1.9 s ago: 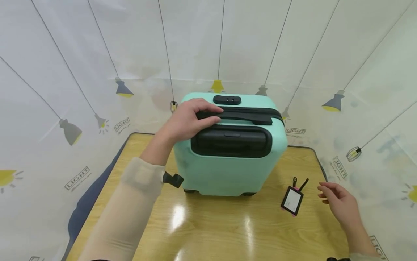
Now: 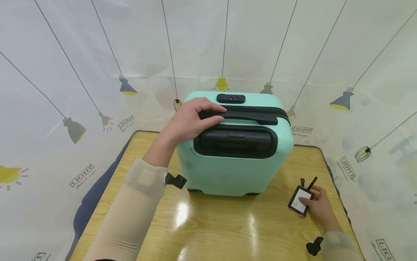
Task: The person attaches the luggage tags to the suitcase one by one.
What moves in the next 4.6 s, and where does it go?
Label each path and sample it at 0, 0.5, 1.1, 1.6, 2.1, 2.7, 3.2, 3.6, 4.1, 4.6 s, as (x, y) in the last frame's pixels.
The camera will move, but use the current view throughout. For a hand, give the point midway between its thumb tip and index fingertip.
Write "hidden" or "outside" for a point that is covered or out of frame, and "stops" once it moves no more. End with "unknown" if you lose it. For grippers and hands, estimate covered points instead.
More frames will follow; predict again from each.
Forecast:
pink luggage tag with black strap: (301, 202) (303, 205) (312, 193) (323, 182) (320, 169) (298, 155) (279, 146) (268, 144) (253, 138) (246, 139)
left hand: (224, 116) (223, 117) (223, 118) (223, 118) (223, 118) (223, 119) (223, 119) (224, 124) (254, 146) (251, 140)
right hand: (302, 188) (304, 189) (313, 179) (325, 167) (325, 153) (301, 138) (281, 129) (274, 127) (262, 123) (255, 126)

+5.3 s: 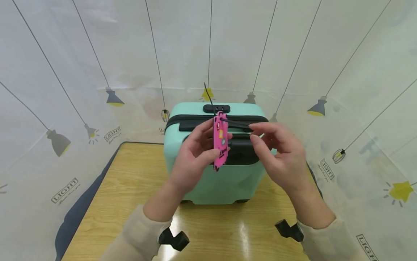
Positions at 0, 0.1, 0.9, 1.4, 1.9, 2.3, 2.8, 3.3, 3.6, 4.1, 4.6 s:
pink luggage tag with black strap: (220, 141) (219, 141) (226, 151) (229, 149) (232, 149) (234, 154) (237, 166) (235, 160) (232, 154) (232, 155) (232, 159)
left hand: (219, 133) (217, 132) (230, 144) (229, 143) (222, 141) (207, 110) (219, 112) (215, 110) (214, 110) (214, 113) (218, 123)
right hand: (250, 134) (250, 133) (234, 140) (238, 134) (238, 138) (239, 144) (237, 154) (235, 148) (232, 140) (233, 137) (235, 141)

